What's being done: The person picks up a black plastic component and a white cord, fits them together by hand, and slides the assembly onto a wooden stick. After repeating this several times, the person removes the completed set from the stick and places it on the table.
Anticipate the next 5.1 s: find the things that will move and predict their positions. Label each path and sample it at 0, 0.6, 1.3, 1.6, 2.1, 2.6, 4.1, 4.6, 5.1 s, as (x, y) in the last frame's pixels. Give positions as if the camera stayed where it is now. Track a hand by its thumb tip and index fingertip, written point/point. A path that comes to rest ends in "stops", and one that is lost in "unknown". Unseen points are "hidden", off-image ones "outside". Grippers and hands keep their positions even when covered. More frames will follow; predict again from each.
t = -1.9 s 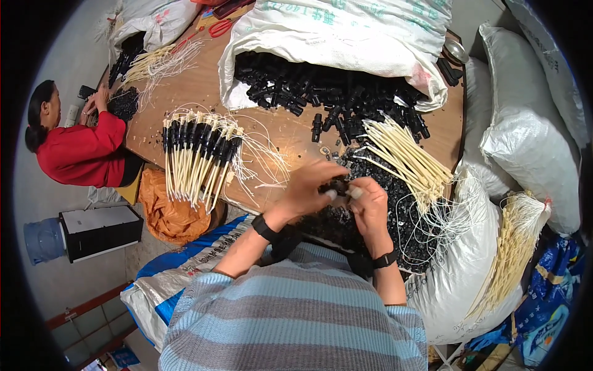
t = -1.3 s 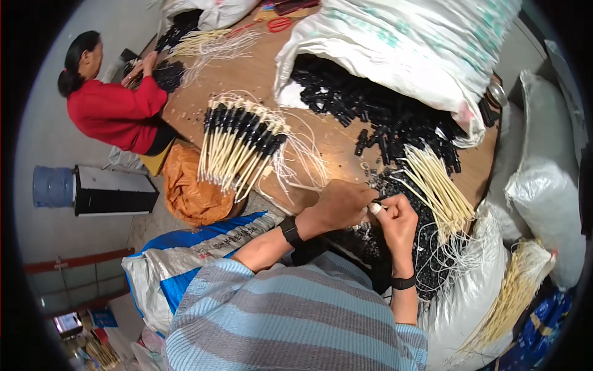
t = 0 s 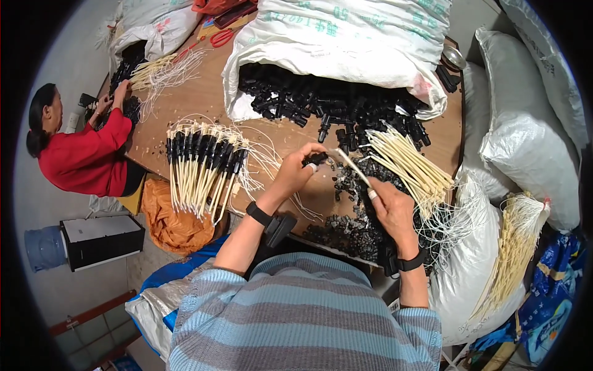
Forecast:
black plastic sleeve: (315, 159) (325, 179) (332, 195) (319, 179) (325, 191) hidden hidden hidden (339, 193)
cream stick with white cord: (355, 168) (338, 190) (321, 196) (313, 185) (307, 195) (288, 202) (301, 190) (295, 191) (285, 190)
left hand: (311, 164)/(324, 149) (318, 175)/(329, 171) (328, 195)/(327, 183) (318, 187)/(323, 180) (314, 199)/(328, 185) (322, 207)/(340, 190) (347, 192)/(351, 182) (337, 191)/(343, 180) (337, 200)/(346, 184)
right hand: (373, 194)/(370, 182) (357, 207)/(351, 194) (361, 193)/(360, 184) (336, 208)/(337, 198) (346, 201)/(346, 196) (340, 206)/(339, 200) (353, 191)/(351, 192) (349, 194)/(350, 191) (355, 203)/(353, 191)

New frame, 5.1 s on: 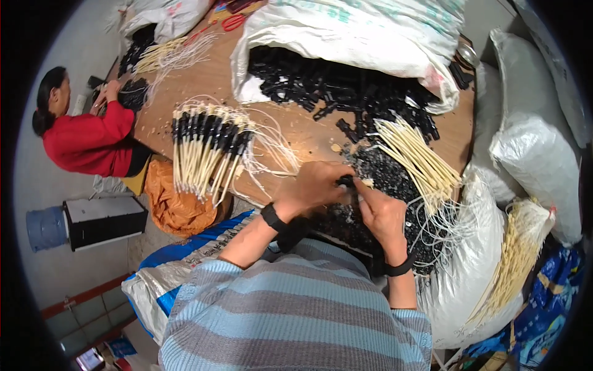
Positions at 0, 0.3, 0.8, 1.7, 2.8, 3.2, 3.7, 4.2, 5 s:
black plastic sleeve: (345, 181) (305, 163) (231, 132) hidden hidden hidden hidden hidden hidden
cream stick with white cord: (291, 174) (285, 171) (226, 151) hidden hidden hidden hidden hidden hidden
black plastic sleeve: (347, 130) (347, 130) (347, 130) (322, 146) (333, 161) (337, 166) (332, 172) hidden hidden
cream stick with white cord: hidden hidden hidden (356, 158) (358, 179) (333, 169) (312, 174) (289, 178) (327, 191)
left hand: (342, 188)/(352, 173) (334, 185)/(344, 174) (240, 133)/(233, 115) (318, 155)/(332, 134) (331, 179)/(349, 172) (334, 174)/(337, 170) (320, 179)/(333, 166) (328, 186)/(342, 172) (337, 152)/(341, 143)
right hand: (360, 193)/(359, 180) (346, 185)/(353, 183) (325, 187)/(328, 175) (379, 185)/(377, 175) (373, 183)/(379, 159) (346, 196)/(347, 185) (357, 184)/(356, 178) (350, 189)/(349, 179) (361, 190)/(360, 187)

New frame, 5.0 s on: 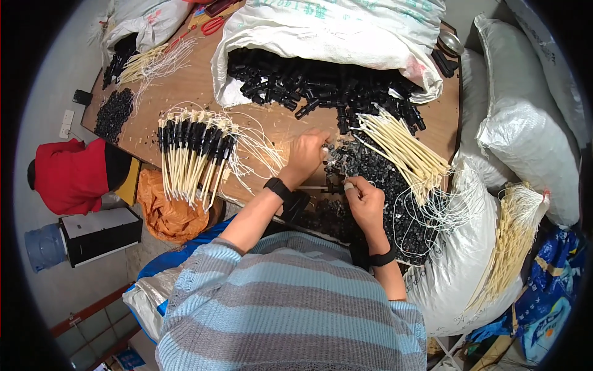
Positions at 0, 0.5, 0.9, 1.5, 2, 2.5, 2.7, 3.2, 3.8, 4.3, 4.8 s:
black plastic sleeve: hidden hidden (337, 182) (330, 177) (287, 157) (248, 139) (244, 142) stops
cream stick with white cord: (315, 187) (298, 180) (281, 172) (279, 179) (269, 178) (235, 166) stops
black plastic sleeve: (306, 109) (306, 109) (306, 109) (306, 109) (306, 109) (306, 109) (306, 109) (278, 133) (309, 166) (302, 151) (315, 164)
cream stick with white cord: hidden hidden hidden hidden hidden hidden hidden (359, 154) (338, 182) (299, 153) (295, 168)
left hand: (322, 147)/(326, 139) (338, 177)/(347, 170) (330, 166)/(340, 160) (324, 182)/(334, 169) (318, 185)/(323, 175) (260, 152)/(253, 132) (303, 135)/(306, 114) (280, 140)/(280, 129) (304, 163)/(316, 163) (307, 163)/(312, 154) (304, 171)/(316, 157)
right hand: (348, 185)/(347, 181) (350, 174)/(352, 171) (350, 180)/(347, 173) (348, 189)/(341, 175) (332, 185)/(334, 179) (309, 203)/(313, 195) (364, 172)/(369, 166) (382, 168)/(382, 164) (357, 191)/(359, 169) (353, 186)/(353, 181) (341, 176)/(340, 171)

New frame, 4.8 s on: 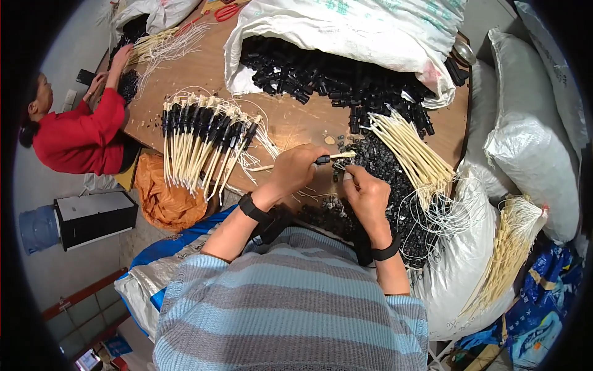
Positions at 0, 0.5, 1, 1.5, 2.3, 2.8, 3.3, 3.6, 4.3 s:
black plastic sleeve: (322, 160) hidden hidden hidden hidden (335, 171) (262, 139) (258, 134) (258, 134)
cream stick with white cord: (301, 162) (275, 171) (314, 189) hidden hidden (282, 164) (246, 152) (243, 157) (243, 157)
left hand: (311, 166)/(324, 153) (318, 182)/(336, 170) (329, 164)/(338, 159) (349, 169)/(363, 164) (335, 168)/(340, 163) (330, 175)/(343, 163) (258, 140)/(257, 134) (298, 136)/(304, 117) (312, 136)/(317, 123)
right hand: (348, 174)/(347, 169) (337, 181)/(334, 171) (343, 183)/(341, 178) (361, 175)/(357, 172) (346, 181)/(349, 174) (356, 187)/(352, 171) (353, 171)/(356, 167) (361, 168)/(366, 159) (380, 176)/(380, 168)

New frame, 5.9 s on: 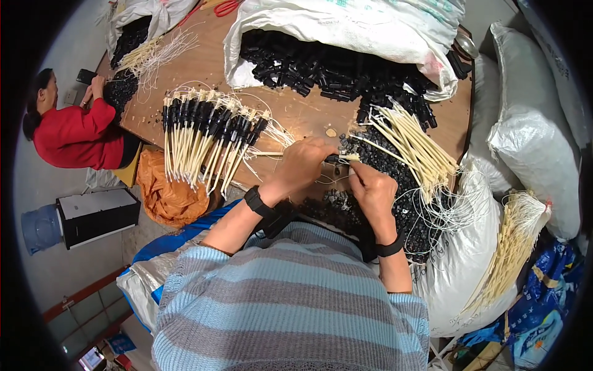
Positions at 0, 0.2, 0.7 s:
cream stick with white cord: (308, 156) (287, 156) (283, 167)
left hand: (317, 159)/(334, 150) (322, 164)/(340, 157) (326, 171)/(335, 168)
right hand: (354, 171)/(352, 166) (348, 174)/(346, 164) (341, 181)/(339, 165)

